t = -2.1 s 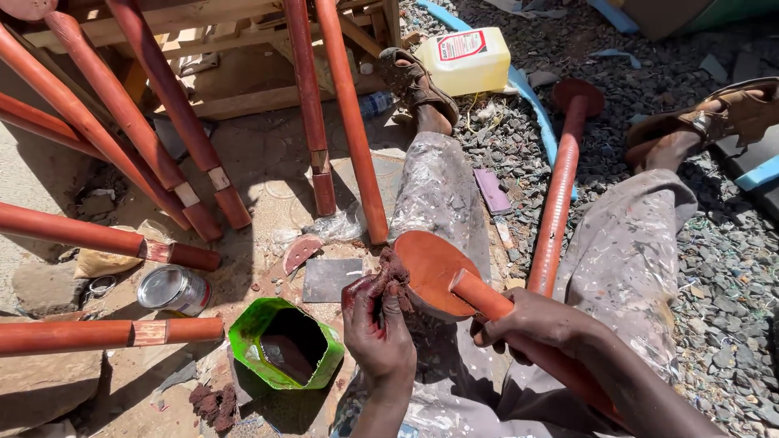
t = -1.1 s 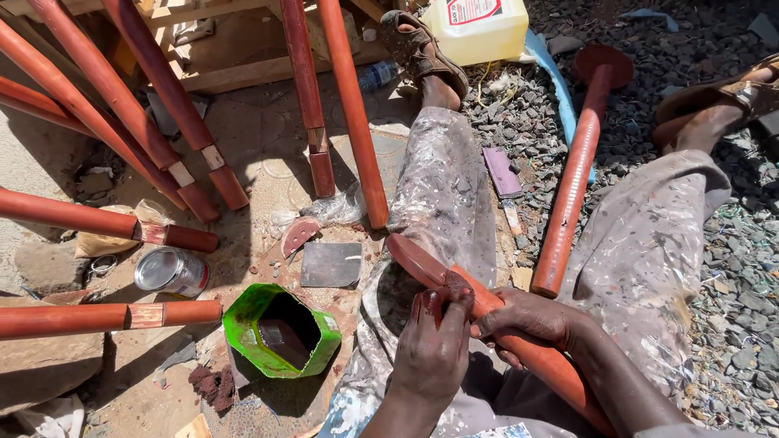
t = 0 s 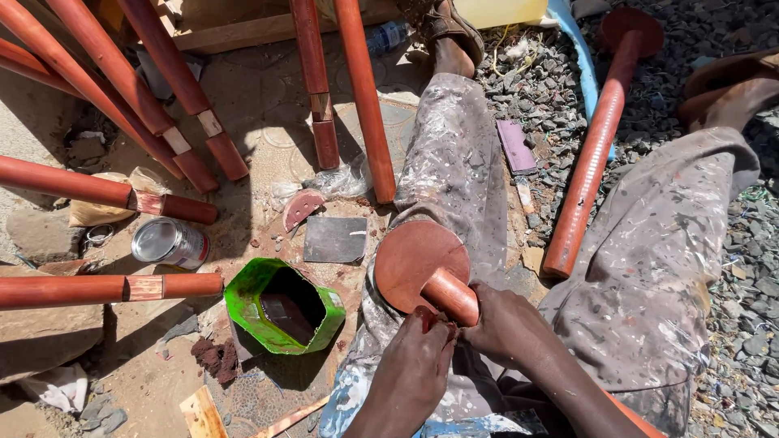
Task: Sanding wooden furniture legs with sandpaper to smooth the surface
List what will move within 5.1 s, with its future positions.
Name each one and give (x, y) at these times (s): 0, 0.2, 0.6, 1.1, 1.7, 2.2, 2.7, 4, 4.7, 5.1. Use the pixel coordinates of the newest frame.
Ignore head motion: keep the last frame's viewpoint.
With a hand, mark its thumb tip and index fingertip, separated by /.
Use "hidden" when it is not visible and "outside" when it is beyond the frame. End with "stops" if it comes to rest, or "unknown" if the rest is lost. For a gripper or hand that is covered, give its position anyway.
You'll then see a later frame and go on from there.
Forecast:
red-brown wooden leg with round disc end: (511, 341) (510, 338) (509, 337) (516, 336) (525, 341) (542, 359) (534, 348) (575, 367) (566, 296) outside
small stain-soaked rag: (428, 319) (407, 310) (391, 297) (428, 220) (442, 228) (426, 215) (377, 277) (413, 199) (516, 227) (585, 275)
left hand: (449, 345)/(452, 332) (402, 314)/(404, 301) (382, 303)/(383, 299) (403, 241)/(432, 214) (422, 244)/(447, 221) (404, 233)/(424, 210) (374, 283)/(376, 270) (396, 217)/(410, 186) (519, 244)/(524, 225) (591, 269)/(597, 263)
right hand: (460, 330)/(470, 305) (466, 338)/(470, 298) (461, 335)/(471, 293) (453, 327)/(471, 241) (456, 322)/(471, 237) (454, 320)/(472, 242) (472, 343)/(476, 318) (495, 303)/(493, 287) (506, 281)/(530, 259) (734, 236)/(760, 251)

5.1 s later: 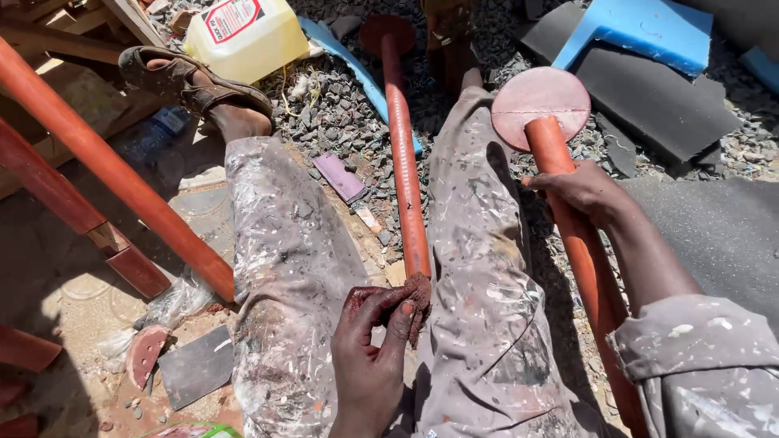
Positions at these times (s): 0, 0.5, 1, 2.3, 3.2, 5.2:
red-brown wooden leg with round disc end: (587, 255) (569, 227) (555, 246) stops
small stain-soaked rag: (416, 298) (439, 268) outside outside stops
left hand: (404, 304)/(410, 291) (429, 263)/(433, 254) outside outside (250, 379)/(228, 357) unknown
right hand: (524, 184)/(548, 185) (545, 185)/(578, 150) (239, 357)/(248, 315) (234, 303)/(229, 286) (178, 264)/(188, 223) outside

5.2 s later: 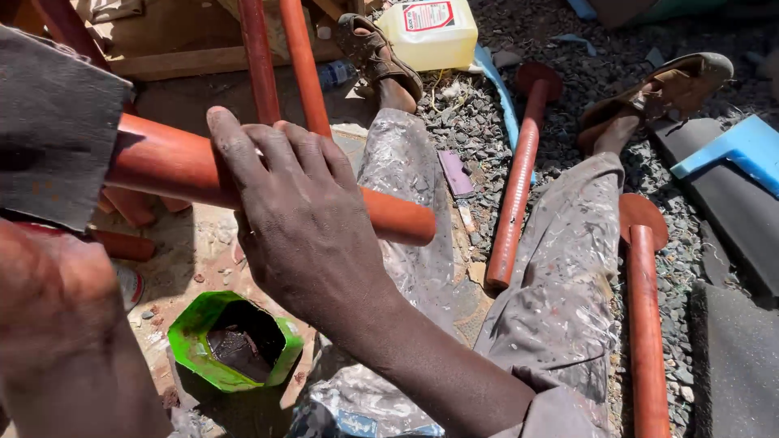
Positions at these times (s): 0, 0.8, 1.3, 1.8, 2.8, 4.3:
red-brown wooden leg with round disc end: (207, 170) (466, 287) (454, 303) (465, 300) (461, 306) (473, 291)
gray sandpaper sheet: hidden (302, 244) (348, 278) (398, 304) (354, 330) (390, 266)
right hand: (261, 221)/(231, 123) (509, 320)/(495, 279) (463, 316)/(469, 298) (463, 315)/(468, 297) (399, 295)/(400, 274) (414, 291)/(410, 285)

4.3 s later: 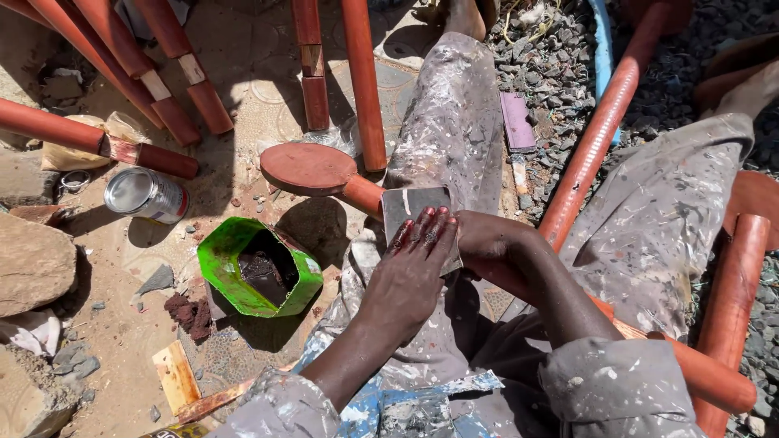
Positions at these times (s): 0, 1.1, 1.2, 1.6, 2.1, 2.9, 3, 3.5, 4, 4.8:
red-brown wooden leg with round disc end: (511, 262) (491, 258) (500, 264) (497, 252) (476, 247) (476, 240) (481, 242) (515, 270) (508, 267) (475, 254)
gray sandpaper sheet: (419, 221) (491, 251) (483, 248) (583, 282) (553, 267) (501, 256) (565, 284) (491, 242) (517, 258) (512, 252)
left hand: (432, 263)/(449, 204) (552, 276)/(528, 260) (523, 263)/(504, 246) (584, 315)/(590, 257) (520, 301)/(564, 249) (494, 297)/(505, 218) (560, 339)/(584, 261) (502, 236)/(494, 202) (533, 271)/(529, 235) (534, 287)/(534, 244)
right hand: (442, 252)/(440, 245) (536, 294)/(545, 289) (555, 315)/(557, 293) (610, 316)/(619, 308) (602, 316)/(596, 296) (576, 308)/(539, 255) (589, 312)/(546, 268) (513, 305)/(520, 259) (554, 318)/(551, 291) (585, 319)/(596, 289)

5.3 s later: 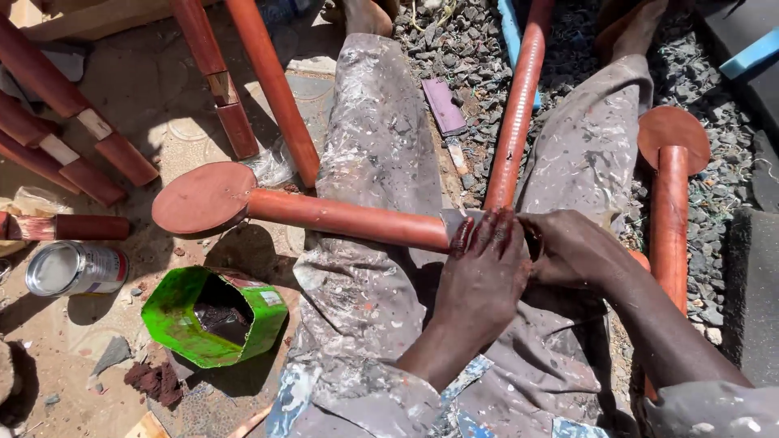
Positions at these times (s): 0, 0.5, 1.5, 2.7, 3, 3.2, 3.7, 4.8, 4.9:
red-brown wooden leg with round disc end: (414, 229) (392, 226) (459, 256) (456, 261) (457, 267) (455, 267) (462, 263) (434, 247) (434, 247)
gray sandpaper sheet: (469, 227) (449, 231) (422, 240) (290, 197) (303, 189) (343, 209) (294, 175) (295, 221) (315, 226)
left hand: (510, 254)/(505, 222) (496, 239)/(480, 216) (460, 263)/(436, 215) (318, 201)/(307, 177) (348, 191)/(319, 163) (398, 198)/(354, 165) (360, 182)/(317, 159) (282, 248)/(287, 210) (323, 239)/(318, 215)
right hand: (519, 275)/(510, 231) (505, 264)/(519, 244) (490, 309)/(504, 291) (415, 283)/(427, 255) (416, 280)/(426, 252) (416, 270)/(427, 250) (430, 274)/(430, 242) (328, 247)/(331, 172) (328, 230)/(318, 179)

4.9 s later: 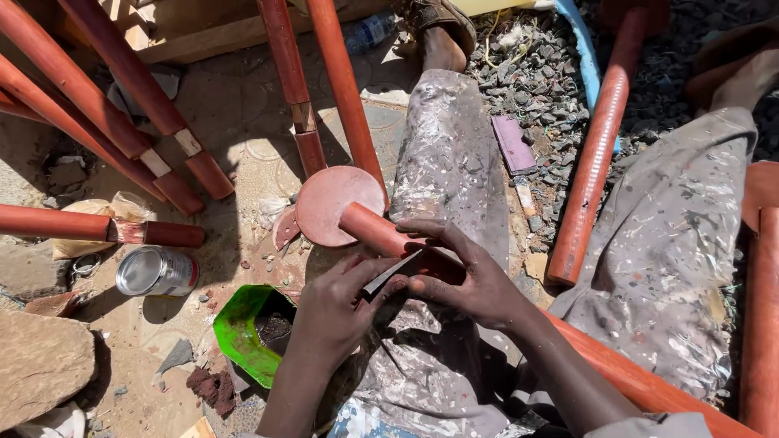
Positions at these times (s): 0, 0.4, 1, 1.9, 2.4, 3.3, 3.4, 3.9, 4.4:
red-brown wooden leg with round disc end: (517, 307) (517, 307) (512, 320) (471, 308) (465, 307) (434, 300) (437, 300) (449, 304) (443, 312)
gray sandpaper sheet: (392, 271) (414, 318) (367, 274) (311, 268) (296, 272) (352, 261) (347, 250) (308, 225) (345, 267)
left hand: (400, 285)/(395, 260) (425, 286)/(422, 274) (377, 296)/(391, 245) (353, 282)/(353, 235) (326, 278)/(326, 229) (352, 268)/(345, 240) (348, 264)/(343, 239) (305, 245)/(307, 227) (327, 231)/(318, 238)
right hand: (412, 283)/(403, 228) (416, 256)/(418, 244) (443, 309)/(449, 271) (448, 302)/(436, 281) (409, 321)/(428, 277) (380, 274)/(387, 246) (379, 272)/(386, 248) (389, 292)/(390, 251) (386, 296)/(387, 245)

